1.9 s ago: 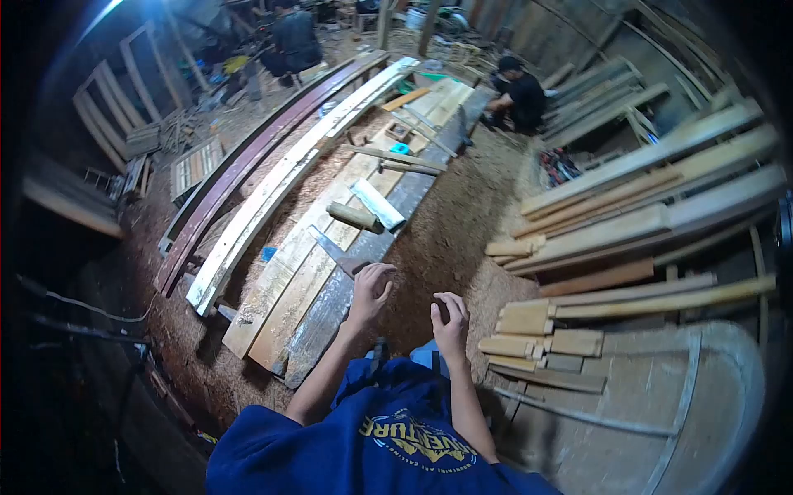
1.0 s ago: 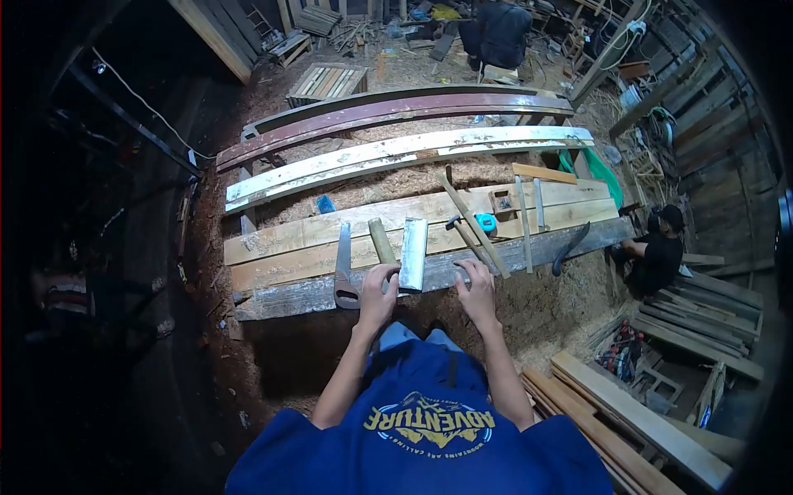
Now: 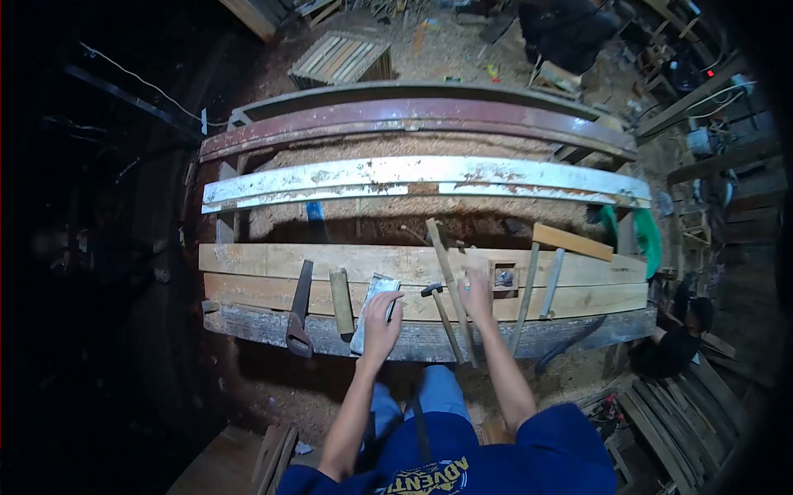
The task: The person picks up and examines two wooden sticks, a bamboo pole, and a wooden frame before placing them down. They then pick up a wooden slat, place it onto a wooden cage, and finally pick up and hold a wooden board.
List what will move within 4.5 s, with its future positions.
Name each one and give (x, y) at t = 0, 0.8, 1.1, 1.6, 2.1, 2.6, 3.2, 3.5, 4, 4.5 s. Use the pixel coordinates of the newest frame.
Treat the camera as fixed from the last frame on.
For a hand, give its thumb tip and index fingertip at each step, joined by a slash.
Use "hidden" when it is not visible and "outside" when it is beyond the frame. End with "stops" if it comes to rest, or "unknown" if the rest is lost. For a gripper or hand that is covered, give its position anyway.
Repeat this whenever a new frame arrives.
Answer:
wooden stick frame with white board: hidden (458, 229) (455, 236) (451, 222) (368, 372) (273, 408) (199, 408) (168, 371) (127, 302) (126, 242)
left hand: (399, 306)/(399, 296) (443, 249)/(437, 236) (437, 260)/(429, 249) (411, 287)/(396, 266) (371, 365)/(340, 333) (278, 389)/(256, 380) (193, 405)/(182, 394) (156, 370)/(158, 359) (120, 301)/(111, 290) (126, 231)/(129, 221)
right hand: (461, 281)/(465, 267) (466, 250)/(462, 241) (467, 252)/(463, 242) (469, 242)/(467, 229) (393, 373)/(387, 371) (269, 432)/(236, 427) (204, 420)/(180, 417) (169, 374)/(147, 361) (129, 294)/(117, 279) (120, 237)/(114, 224)

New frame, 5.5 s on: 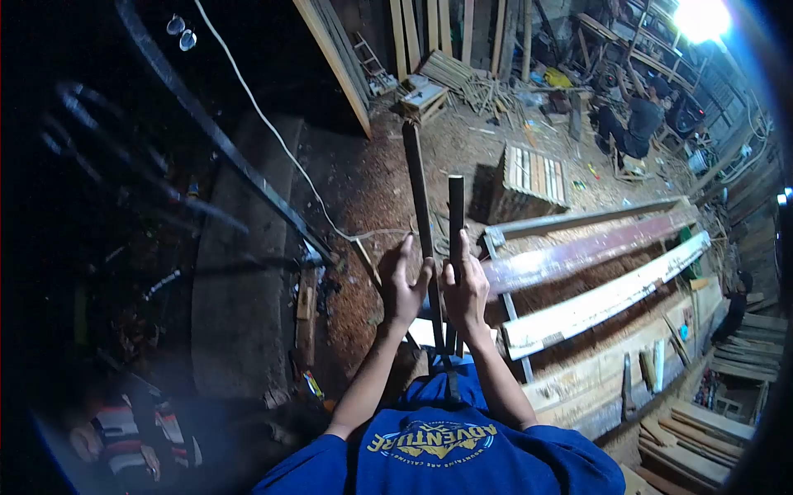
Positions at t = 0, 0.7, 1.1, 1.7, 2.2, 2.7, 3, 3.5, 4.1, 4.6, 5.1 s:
wooden stick frame with white board: (434, 278) (408, 150) (415, 110) (408, 70) (402, 59) (399, 69) (404, 68) (404, 68) (404, 68) hidden hidden
left hand: (429, 262)/(409, 236) (397, 81)/(394, 85) (399, 56)/(395, 58) (407, 14)/(407, 15) (402, 17)/(400, 19) (395, 29)/(394, 30) (398, 30)/(398, 32) (399, 20)/(401, 22) (424, 20)/(427, 23) (455, 36)/(459, 39) (489, 66)/(491, 70)
right hand: (449, 267)/(465, 230) (411, 88)/(417, 68) (415, 43)/(416, 38) (419, 20)/(419, 17) (417, 17)/(420, 14) (399, 21)/(403, 19) (399, 23)/(403, 22) (402, 20)/(407, 18) (427, 26)/(434, 24) (446, 40)/(453, 42) (473, 58)/(478, 62)

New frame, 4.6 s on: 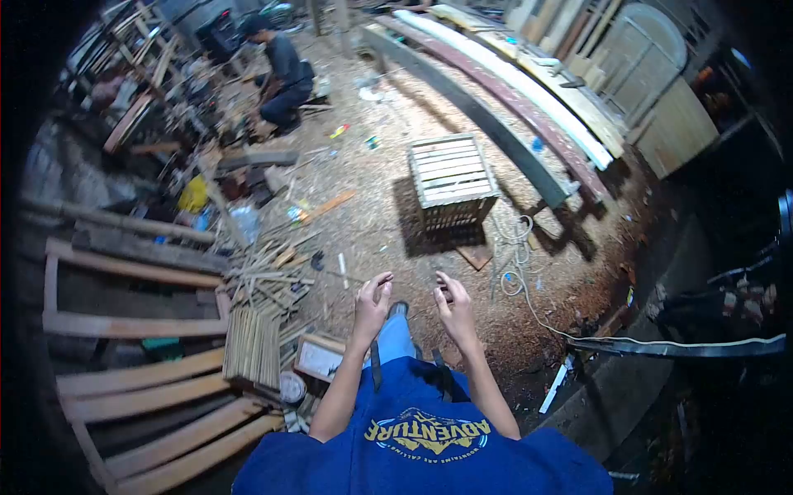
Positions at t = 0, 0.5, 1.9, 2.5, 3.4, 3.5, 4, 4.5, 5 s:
left hand: (387, 285)/(388, 275) (474, 192)/(475, 191) (658, 144)/(657, 140) (650, 116)/(649, 114) (629, 75)/(626, 73) (620, 69)/(618, 68) (589, 53)/(586, 52) (564, 57)/(564, 61) (557, 63)/(561, 71)
right hand: (436, 291)/(439, 273) (509, 210)/(516, 199) (672, 151)/(672, 151) (660, 120)/(660, 117) (636, 72)/(634, 71) (629, 68)/(627, 66) (597, 41)/(592, 38) (563, 45)/(555, 42) (558, 54)/(551, 52)

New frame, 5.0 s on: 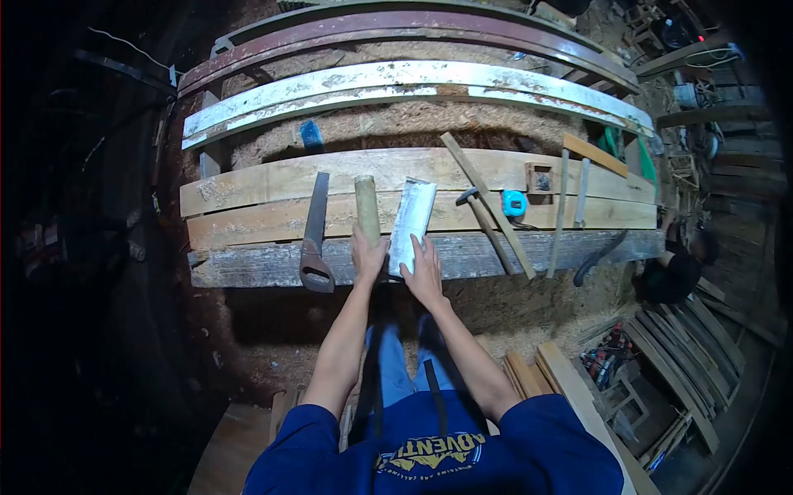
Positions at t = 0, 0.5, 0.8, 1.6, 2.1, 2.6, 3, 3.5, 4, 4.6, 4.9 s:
short bamboo tube: (367, 210) (411, 272) (445, 274) (471, 239) (533, 214) (528, 220) (540, 212) (479, 250) (275, 362) (160, 313) (116, 266)
long thin wooden slat: (487, 204) (487, 204) (487, 204) (484, 204) (572, 188) (566, 182) (600, 182) (549, 175) (281, 249) (155, 236) (118, 201)
L-shaped frame of stick and orange board: (582, 153) (582, 153) (582, 153) (582, 153) (593, 154) (581, 152) (604, 147) (523, 81) (255, 144) (153, 180) (128, 159)
left hand: (385, 242)/(355, 222) (414, 315)/(389, 287) (441, 317)/(422, 289) (481, 274)/(460, 256) (538, 252)/(523, 233) (535, 255)/(520, 236) (547, 254)/(531, 234) (490, 303)/(466, 291) (311, 397)/(280, 393) (183, 346)/(165, 340) (127, 297)/(115, 289)
right hand: (403, 267)/(415, 236) (469, 341)/(492, 317) (506, 325)/(525, 303) (512, 244)/(515, 227) (570, 243)/(579, 231) (562, 228)/(573, 220) (598, 242)/(607, 232) (579, 276)/(592, 242) (379, 344)/(349, 324) (218, 305)/(185, 285) (147, 261)/(127, 242)

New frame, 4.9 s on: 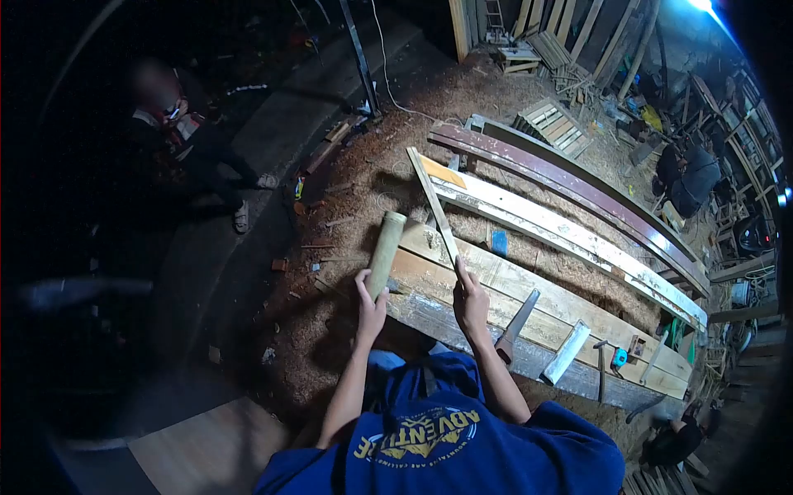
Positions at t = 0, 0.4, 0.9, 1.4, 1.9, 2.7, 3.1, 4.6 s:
short bamboo tube: (385, 252) (363, 195) (323, 136) (329, 97) (378, 51) outside outside hidden
long thin wooden slat: (435, 207) (428, 194) (417, 162) (414, 133) (433, 92) (497, 41) (525, 44) (545, 27)
L-shaped frame of stick and orange board: (434, 172) (411, 143) (375, 105) (370, 73) (418, 38) outside outside outside
left hand: (387, 290)/(370, 271) (357, 223)/(347, 208) (310, 157)/(310, 142) (317, 115)/(318, 101) (366, 59)/(368, 53) (452, 4)/outside outside outside
right hand: (462, 286)/(460, 259) (420, 242)/(419, 216) (348, 175)/(354, 146) (338, 133)/(348, 109) (404, 71)/(408, 57) (473, 12)/(478, 5) (499, 13)/(506, 8) outside

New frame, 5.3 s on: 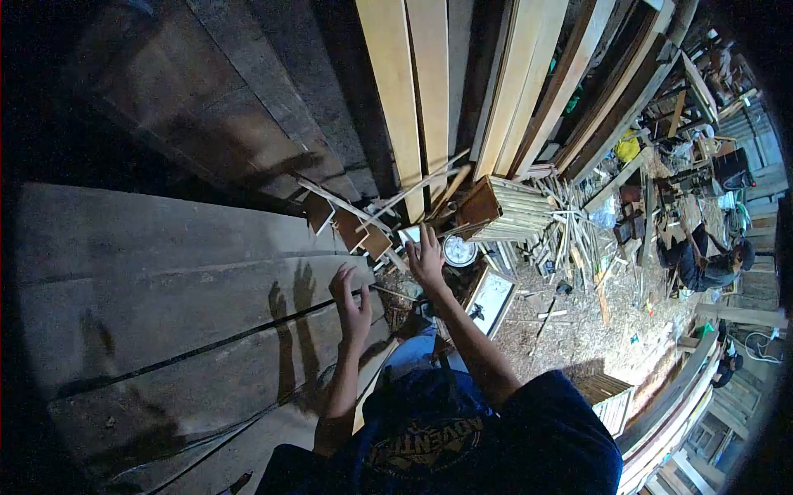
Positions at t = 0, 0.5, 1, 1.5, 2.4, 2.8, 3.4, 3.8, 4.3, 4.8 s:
left hand: (364, 284)/(353, 268) (449, 292)/(451, 279) (554, 376)/(562, 367) (588, 453)/(596, 449) outside outside outside outside outside outside
right hand: (405, 242)/(423, 221) (496, 313)/(511, 292) (568, 400)/(585, 389) (584, 471)/(594, 468) outside outside outside outside outside outside

